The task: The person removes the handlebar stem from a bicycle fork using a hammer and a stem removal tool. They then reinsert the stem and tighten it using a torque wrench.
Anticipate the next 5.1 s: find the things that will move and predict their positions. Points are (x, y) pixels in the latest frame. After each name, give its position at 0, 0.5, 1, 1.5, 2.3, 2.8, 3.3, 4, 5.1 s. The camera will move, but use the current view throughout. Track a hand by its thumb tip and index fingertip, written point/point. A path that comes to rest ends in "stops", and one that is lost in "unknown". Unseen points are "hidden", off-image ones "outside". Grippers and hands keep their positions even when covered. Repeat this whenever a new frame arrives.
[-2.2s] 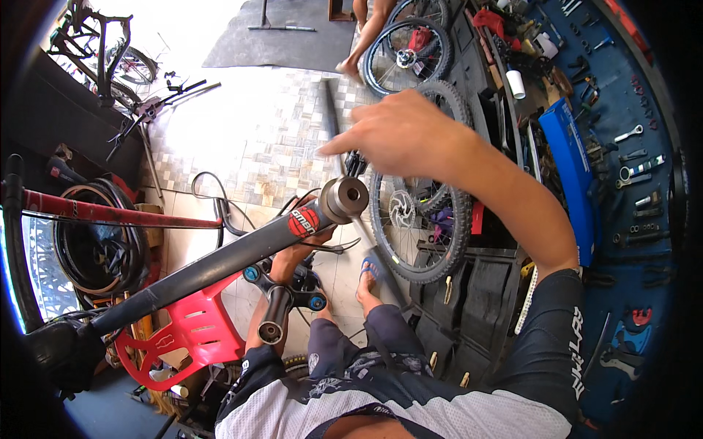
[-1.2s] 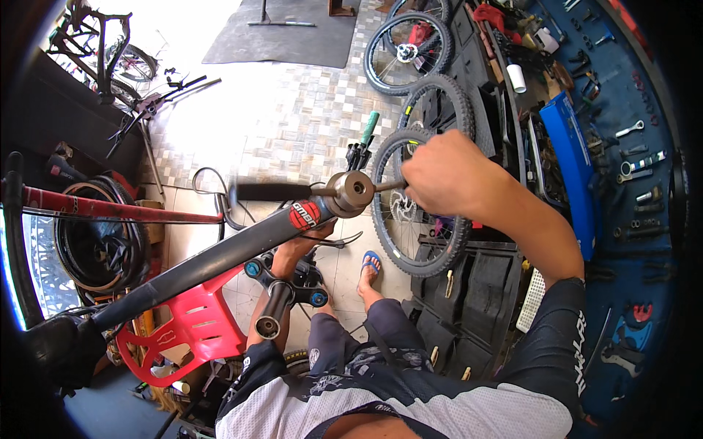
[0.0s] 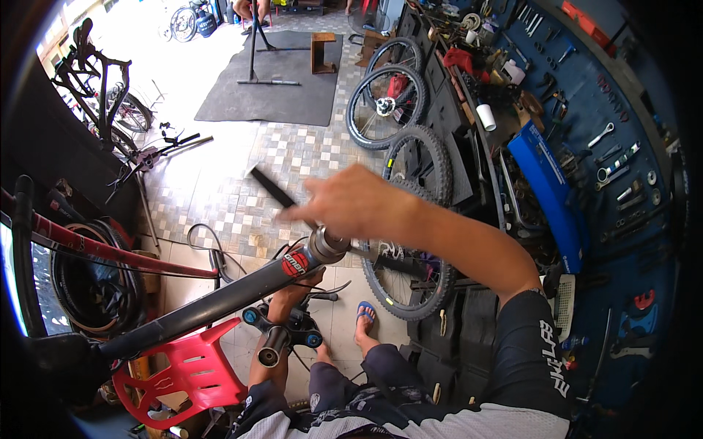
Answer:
right hand: (328, 214)/(293, 215) (346, 268)/(312, 278) (388, 260)/(367, 271) (388, 216)/(366, 215) (397, 248)/(372, 249) (375, 203)/(349, 202) (341, 231)/(311, 235) (341, 254)/(307, 257) (393, 208)/(383, 199)

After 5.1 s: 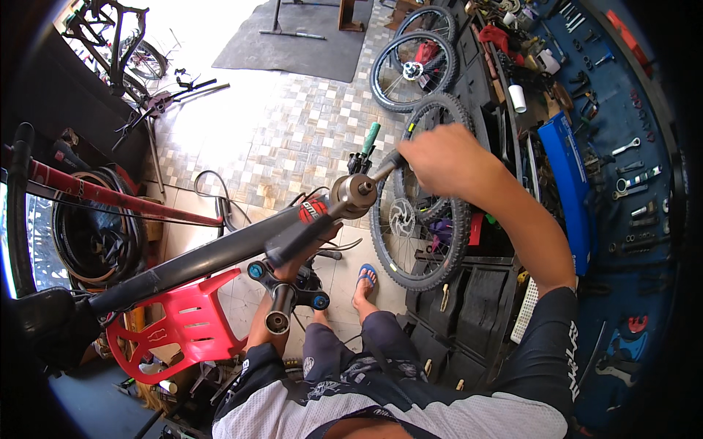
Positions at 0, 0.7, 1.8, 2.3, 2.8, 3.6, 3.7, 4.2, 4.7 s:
suspension fork with blue caps: (286, 293) (284, 291) (283, 293) (284, 293) (283, 292) (285, 293) (285, 293) (285, 290) (252, 350)
left hand: (338, 225)/(332, 210) (339, 228)/(325, 204) (332, 225)/(325, 206) (337, 231)/(326, 211) (333, 224)/(323, 203) (340, 230)/(322, 201) (342, 233)/(323, 203) (340, 223)/(331, 210) (317, 271)/(305, 249)
right hand: (423, 168)/(413, 158) (382, 134)/(356, 127) (415, 147)/(406, 144) (366, 244)/(341, 246) (350, 127)/(311, 126) (366, 150)/(388, 142) (380, 159)/(402, 157) (353, 291)/(378, 228) (399, 237)/(373, 207)

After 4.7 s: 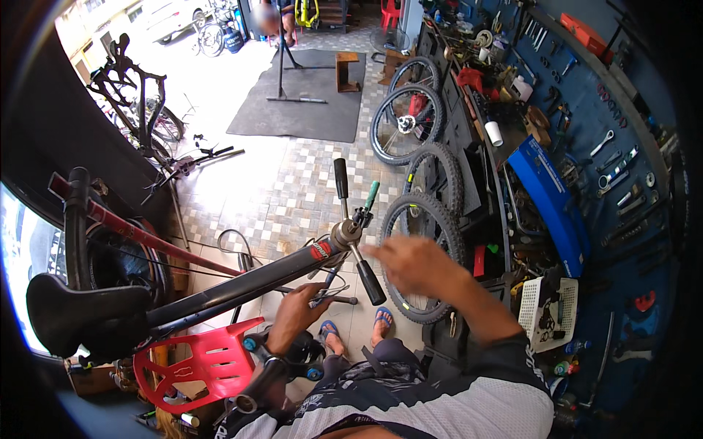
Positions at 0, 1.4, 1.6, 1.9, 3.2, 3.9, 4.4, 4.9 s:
headset press with two black handles: (347, 232) (344, 235) (350, 233) (351, 229) (361, 227) (351, 229) stops
suspension fork with blue caps: (277, 365) (247, 357) (245, 358) (246, 347) (266, 353) (256, 342) (248, 350) (250, 360)
left hand: (329, 300)/(320, 284) (254, 283)/(248, 279) (256, 283)/(250, 278) (258, 276)/(254, 273) (259, 283)/(253, 275) (260, 273)/(257, 270) (255, 275)/(252, 271) (253, 281)/(248, 277)
right hand: (386, 264)/(363, 243) (369, 205)/(371, 201) (385, 228)/(391, 218) (362, 278)/(383, 235) (370, 193)/(370, 184) (360, 274)/(393, 249) (394, 213)/(382, 189) (349, 192)/(346, 187)

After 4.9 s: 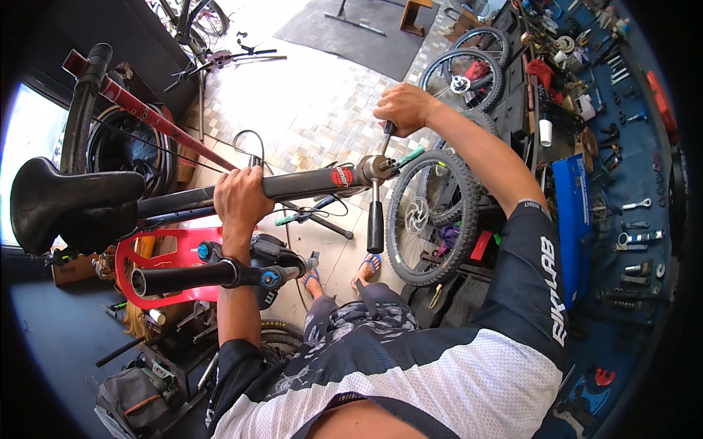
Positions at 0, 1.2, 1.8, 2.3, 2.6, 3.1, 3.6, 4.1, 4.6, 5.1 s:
suspension fork with blue caps: (234, 272) (233, 259) (221, 267) (229, 263) (227, 264) (222, 273) (223, 273) (227, 260) (234, 270) (227, 266)
right hand: (390, 125)/(389, 119) (362, 240)/(400, 217) (351, 252)/(372, 243) (311, 93)/(321, 102) (334, 108)/(360, 100) (393, 208)/(410, 215) (359, 184)/(365, 207) (381, 175)/(394, 182) (408, 160)/(416, 150) (398, 194)/(418, 197)

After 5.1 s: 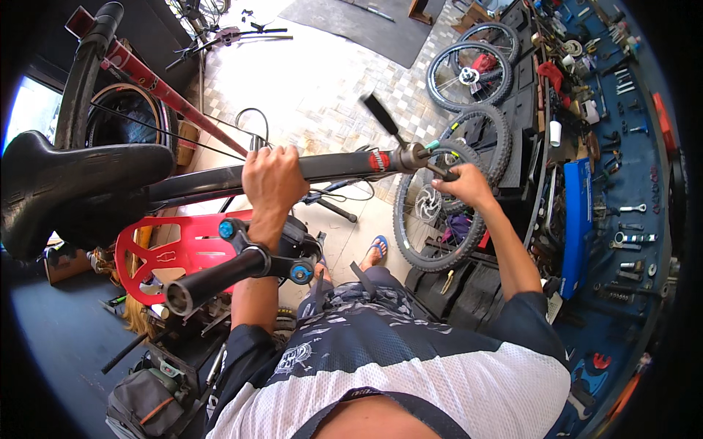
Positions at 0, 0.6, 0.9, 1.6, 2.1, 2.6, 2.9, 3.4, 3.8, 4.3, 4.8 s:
headset press with two black handles: (412, 157) (413, 152) (412, 154) (411, 154) (417, 154) (413, 152) (407, 151) (404, 156) (391, 151) (397, 150) (410, 153)
suspension fork with blue caps: (258, 260) (252, 247) (249, 247) (263, 248) (267, 237) (258, 237) (250, 245) (253, 251) (256, 247) (280, 276) (294, 234)
left hand: (291, 170)/(289, 164) (292, 164)/(289, 156) (287, 167)/(283, 159) (290, 166)/(287, 158) (295, 157)/(293, 154) (291, 163)/(288, 154) (281, 164)/(277, 158) (276, 170)/(269, 166) (278, 163)/(272, 159) (355, 218)/(339, 211) (358, 197)/(352, 174)
right hand: (432, 184)/(448, 188) (413, 220)/(426, 190) (402, 220)/(414, 214) (354, 174)/(373, 178) (352, 139)/(374, 152) (419, 156)/(404, 160) (385, 139)/(369, 145) (362, 163)/(379, 185) (423, 175)/(424, 165) (426, 146)/(422, 130) (380, 184)/(427, 146)

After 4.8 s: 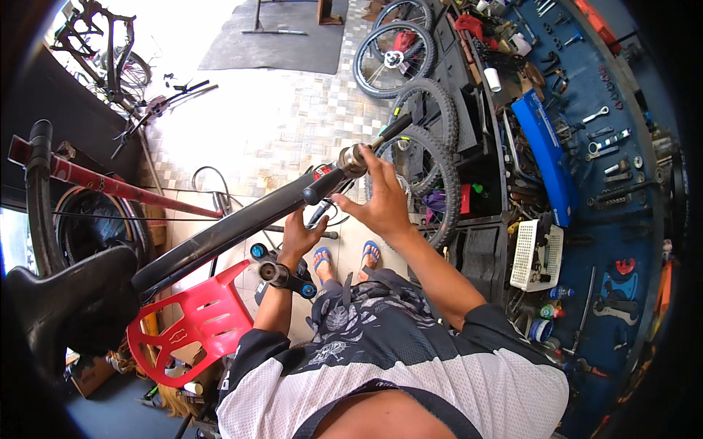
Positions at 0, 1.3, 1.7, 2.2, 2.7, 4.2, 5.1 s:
headset press with two black handles: (354, 160) (357, 166) (382, 145) (516, 78) (602, 210) (561, 410) (541, 406)
suspension fork with blue caps: (281, 274) (301, 245) (299, 252) (296, 256) (282, 272) (375, 346) (361, 336)
round metal press plate: hidden hidden hidden hidden (338, 241) (433, 338) (424, 338)
left hand: (326, 218)/(312, 199) (330, 192)/(323, 190) (331, 201)/(320, 193) (331, 216)/(323, 204) (342, 245)/(334, 230) (430, 344)/(438, 328) (422, 347)/(433, 335)
right hand: (338, 200)/(367, 148) (332, 173)/(350, 154) (355, 151)/(373, 128) (547, 75)/(517, 51) (639, 229)/(628, 172) (571, 423)/(587, 394) (551, 417)/(569, 389)

